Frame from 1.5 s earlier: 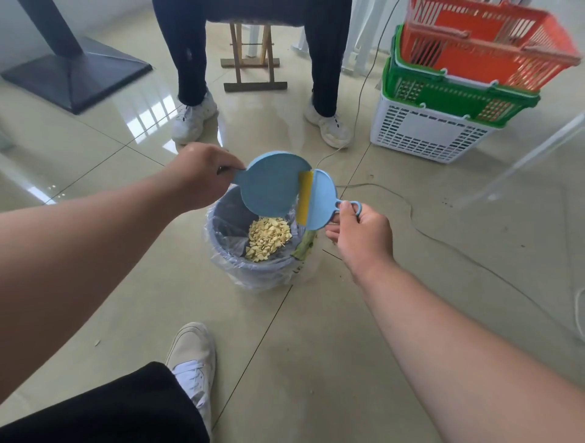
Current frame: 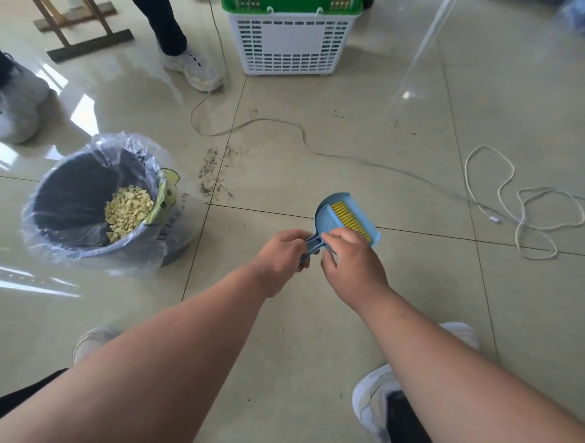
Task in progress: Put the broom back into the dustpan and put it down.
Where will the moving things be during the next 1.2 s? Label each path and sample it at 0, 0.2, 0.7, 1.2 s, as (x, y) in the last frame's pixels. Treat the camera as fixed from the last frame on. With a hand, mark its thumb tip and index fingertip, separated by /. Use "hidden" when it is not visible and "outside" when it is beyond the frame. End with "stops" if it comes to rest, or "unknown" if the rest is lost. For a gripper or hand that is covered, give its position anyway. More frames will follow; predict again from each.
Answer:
small blue dustpan: (340, 219) (326, 219) (298, 284) (298, 311)
blue hand broom with yellow bristles: (342, 226) (325, 221) (299, 284) (297, 312)
left hand: (301, 254)/(318, 250) (290, 251)/(306, 242) (254, 303)/(256, 286) (250, 315)/(244, 299)
right hand: (328, 251)/(324, 237) (346, 250)/(345, 235) (324, 320)/(323, 301) (300, 361)/(308, 327)

